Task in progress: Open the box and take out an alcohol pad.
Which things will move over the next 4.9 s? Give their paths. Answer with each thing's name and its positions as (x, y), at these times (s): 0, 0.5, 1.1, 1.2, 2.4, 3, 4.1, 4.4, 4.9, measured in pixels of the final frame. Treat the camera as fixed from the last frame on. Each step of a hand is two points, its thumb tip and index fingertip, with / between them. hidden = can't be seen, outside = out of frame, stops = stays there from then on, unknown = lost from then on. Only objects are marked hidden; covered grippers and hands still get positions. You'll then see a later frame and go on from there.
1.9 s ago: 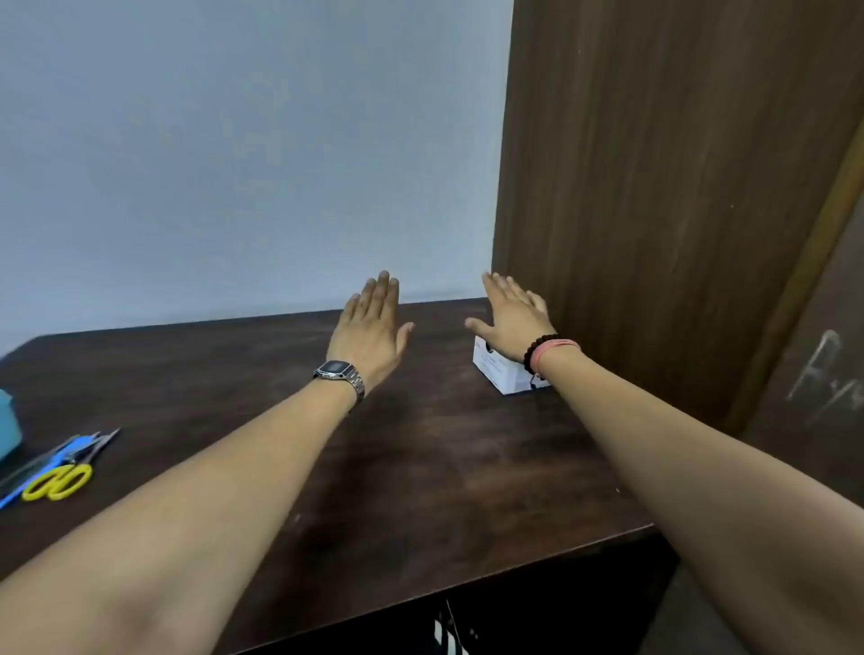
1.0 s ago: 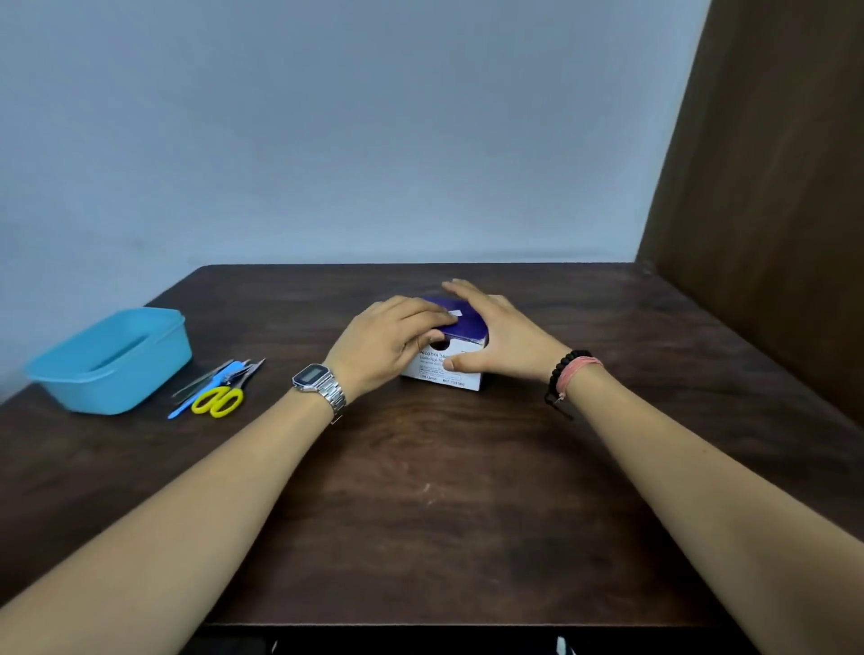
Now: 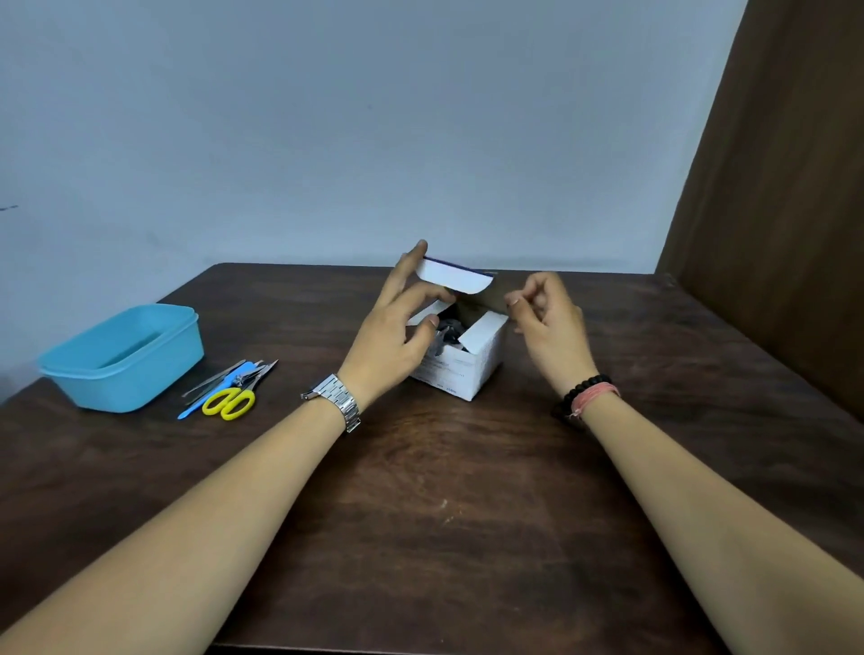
white and purple alcohol swab box: (458, 351) (462, 349) (464, 359) (464, 359) (458, 365) (462, 363) (477, 359) stops
printed alcohol pad packet: hidden hidden hidden hidden hidden hidden (511, 290) (513, 288) (474, 309)
left hand: (426, 319)/(451, 299) (432, 320)/(449, 272) (421, 307)/(442, 307) (417, 309)/(438, 312) (425, 319)/(434, 317) (428, 318)/(435, 319) (422, 309)/(421, 285) (437, 294)/(426, 276) (455, 322)/(461, 303)
right hand: (514, 298)/(523, 301) (524, 315)/(501, 283) (471, 320)/(497, 299) (469, 330)/(496, 295) (462, 310)/(483, 344) (470, 314)/(497, 352) (524, 275)/(519, 279) (532, 280)/(528, 282) (489, 293)/(489, 297)

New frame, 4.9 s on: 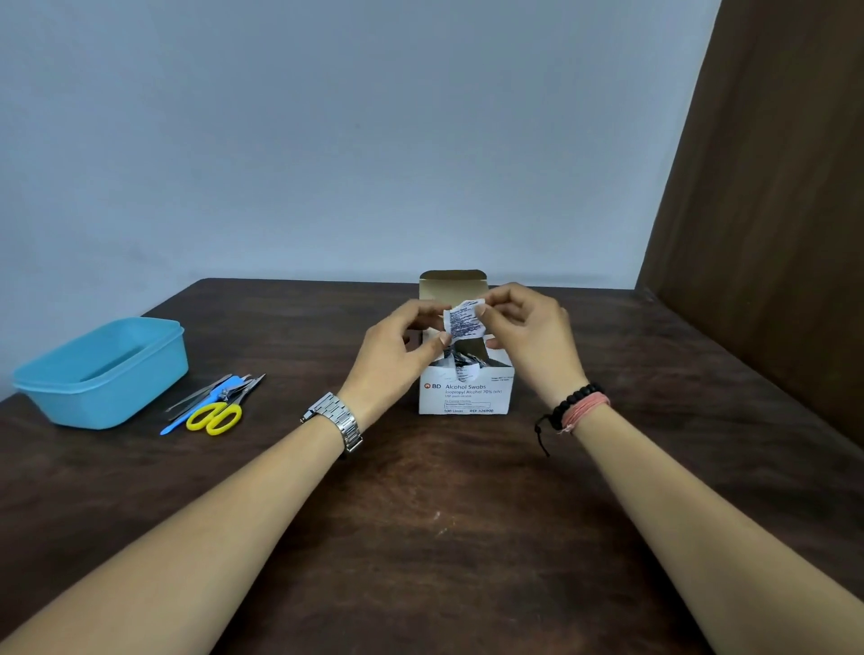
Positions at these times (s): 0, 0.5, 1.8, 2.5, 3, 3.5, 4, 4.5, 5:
white and purple alcohol swab box: (466, 374) (466, 374) (462, 370) (457, 369) (457, 367) (456, 365) (476, 360) (717, 373) (722, 370)
printed alcohol pad packet: (464, 320) (415, 297) (390, 291) (391, 291) (390, 289) (393, 293) (404, 297) (422, 305) (434, 318)
left hand: (446, 333)/(451, 314) (402, 301)/(416, 307) (380, 300)/(392, 304) (380, 299)/(393, 301) (380, 296)/(393, 301) (382, 299)/(394, 302) (394, 299)/(403, 304) (410, 308)/(417, 317) (418, 319)/(428, 325)
right hand: (479, 304)/(478, 309) (503, 295)/(513, 286) (480, 346)/(478, 342) (479, 349)/(474, 334) (490, 354)/(481, 349) (466, 368)/(471, 360) (469, 374)/(470, 313) (683, 361)/(744, 333) (475, 319)/(470, 296)

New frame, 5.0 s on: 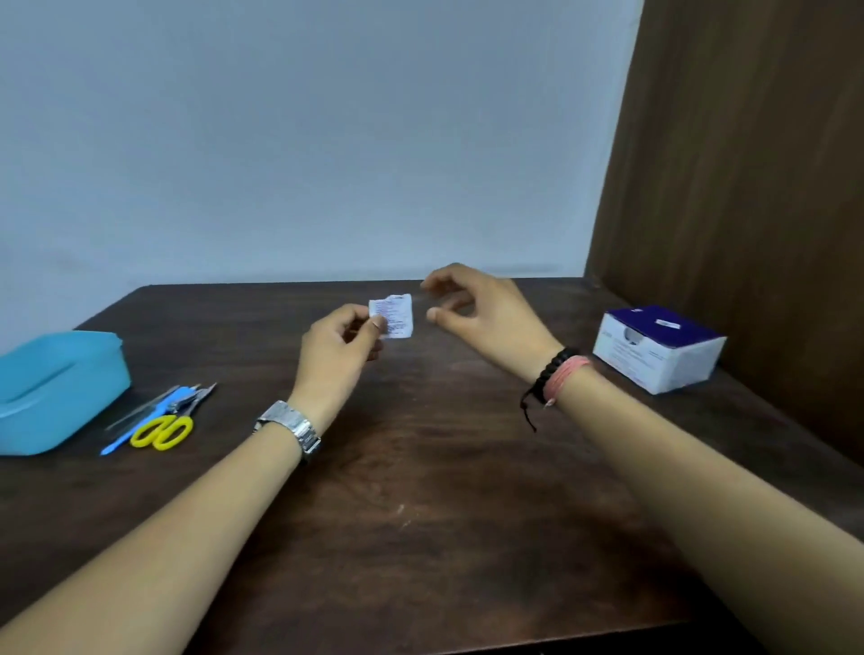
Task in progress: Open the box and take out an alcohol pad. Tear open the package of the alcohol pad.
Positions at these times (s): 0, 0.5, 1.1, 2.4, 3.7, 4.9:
printed alcohol pad packet: (391, 316) (393, 318) (394, 327) (416, 356) (415, 358) (420, 363)
left hand: (376, 317)/(386, 322) (398, 342)/(392, 322) (410, 350)/(392, 315) (413, 355)/(422, 353) (407, 343)/(422, 350) (406, 347)/(423, 355)
right hand: (431, 314)/(425, 292) (399, 323)/(406, 298) (408, 323)/(404, 313) (421, 347)/(421, 343) (429, 348)/(429, 352) (432, 351)/(437, 358)

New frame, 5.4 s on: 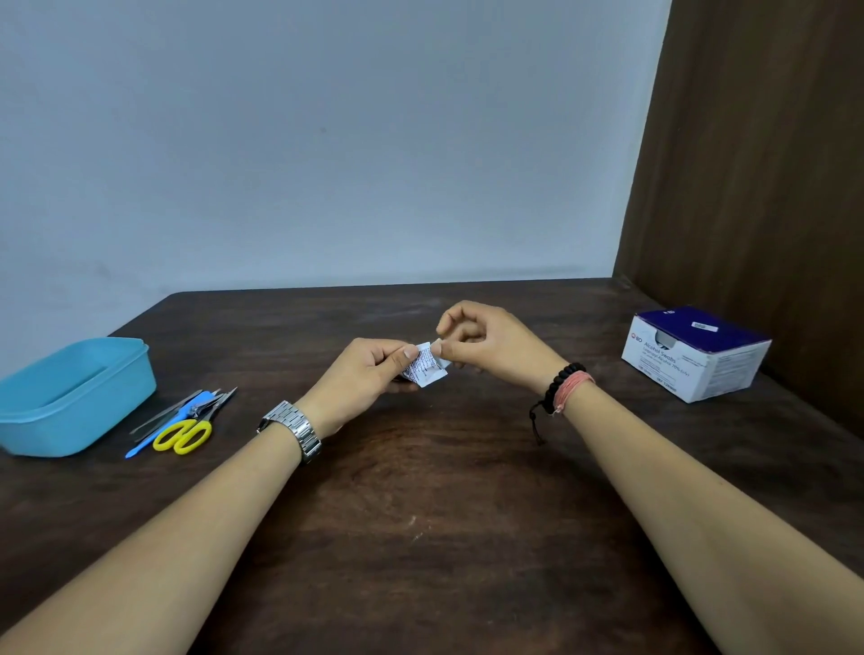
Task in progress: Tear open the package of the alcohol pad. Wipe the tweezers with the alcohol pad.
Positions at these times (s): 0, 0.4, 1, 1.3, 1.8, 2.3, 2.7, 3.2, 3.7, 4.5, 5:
printed alcohol pad packet: (424, 365) (413, 361) (384, 375) (330, 385) (34, 446) outside outside stops
small white alcohol pad: (441, 355) (439, 346) (426, 344) (419, 357) (409, 371) (407, 380) (403, 386) (403, 394) (402, 395) (427, 350) (418, 334)
metal tweezers: (166, 412) (166, 412) (166, 412) (166, 412) (166, 412) (166, 412) (166, 412) (181, 403) (172, 389) (410, 343) (413, 354)
left hand: (414, 348)/(431, 359) (407, 342)/(422, 344) (382, 360)/(389, 355) (324, 385)/(334, 358) (35, 444)/(49, 430) outside (21, 452)/(39, 437) (157, 407)/(166, 402) (154, 389)/(161, 381) (407, 351)/(413, 336) (409, 359)/(408, 330)
right hand: (433, 346)/(443, 341) (439, 336)/(443, 331) (435, 341)/(422, 337) (429, 349)/(409, 344) (423, 360)/(400, 365) (417, 369)/(395, 372) (410, 373)/(392, 378) (407, 379)/(389, 387) (405, 382)/(389, 388) (430, 346)/(433, 344) (425, 341)/(415, 329)

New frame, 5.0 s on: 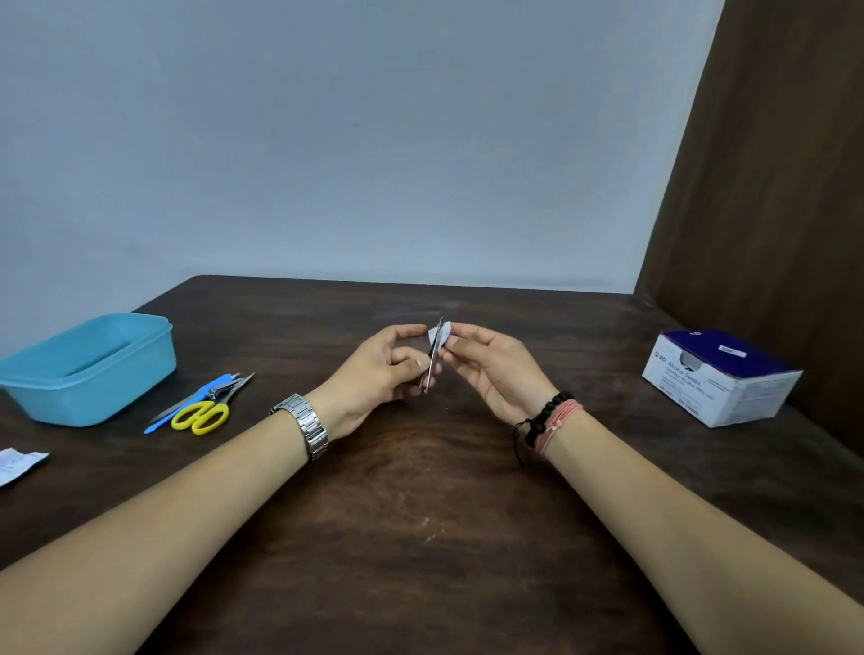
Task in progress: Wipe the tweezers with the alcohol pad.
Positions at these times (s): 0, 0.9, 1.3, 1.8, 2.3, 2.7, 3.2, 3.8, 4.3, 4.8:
small white alcohol pad: (440, 335) (449, 334) (446, 330) (447, 333) (455, 327) (456, 327) (439, 347) (458, 325) (453, 327) (447, 334)
left hand: (429, 359)/(430, 330) (438, 365)/(450, 373) (437, 362)/(453, 374) (439, 363)/(453, 379) (441, 363)/(454, 379) (441, 363)/(452, 381) (438, 362)/(448, 380) stops
right hand: (447, 342)/(438, 329) (451, 327)/(442, 328) (447, 331)/(434, 327) (446, 332)/(432, 334) (455, 323)/(440, 323) (454, 323)/(441, 323) (439, 343)/(426, 345) (460, 319)/(446, 319) (455, 323)/(439, 322) (448, 330)/(433, 331)

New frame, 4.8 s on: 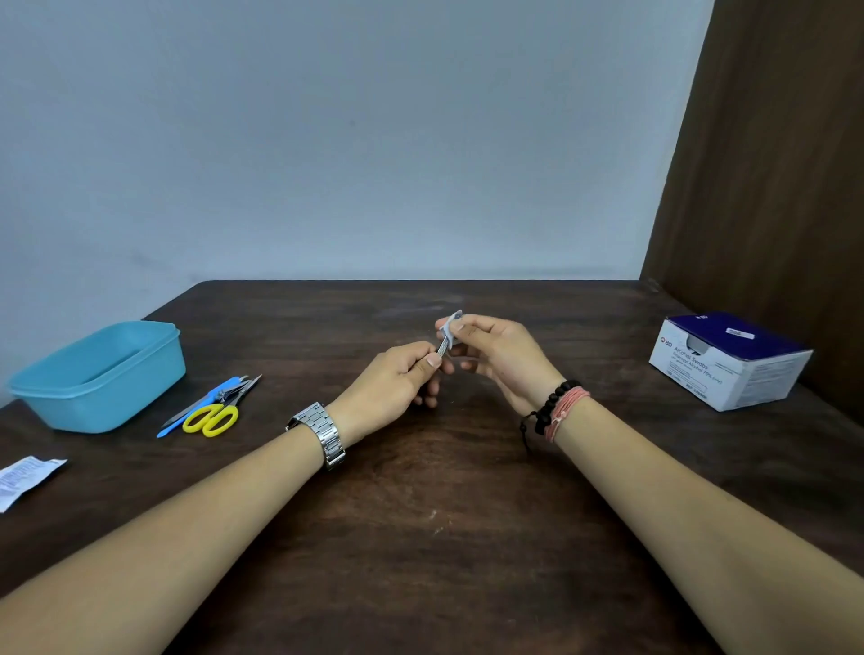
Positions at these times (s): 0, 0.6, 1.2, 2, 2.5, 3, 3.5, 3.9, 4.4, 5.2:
small white alcohol pad: (450, 328) (441, 339) (424, 361) (427, 354) (429, 357) (431, 356) (433, 356) (434, 356) (445, 346) (429, 355)
metal tweezers: (443, 347) (439, 344) (424, 362) (428, 358) (432, 355) (430, 348) (429, 355) (425, 346) (427, 345) (417, 340)
left hand: (436, 352)/(449, 373) (433, 348)/(448, 368) (423, 328)/(429, 330) (415, 324)/(418, 325) (417, 323)/(417, 326) (413, 321)/(416, 321) (417, 325)/(424, 330) (418, 324)/(425, 320) (410, 325)/(419, 316) (408, 322)/(409, 318)
right hand: (451, 323)/(435, 326) (440, 337)/(425, 336) (413, 351)/(410, 364) (423, 350)/(420, 360) (424, 345)/(424, 362) (423, 340)/(420, 359) (427, 340)/(414, 352) (428, 342)/(424, 353) (437, 338)/(446, 330) (428, 352)/(431, 345)

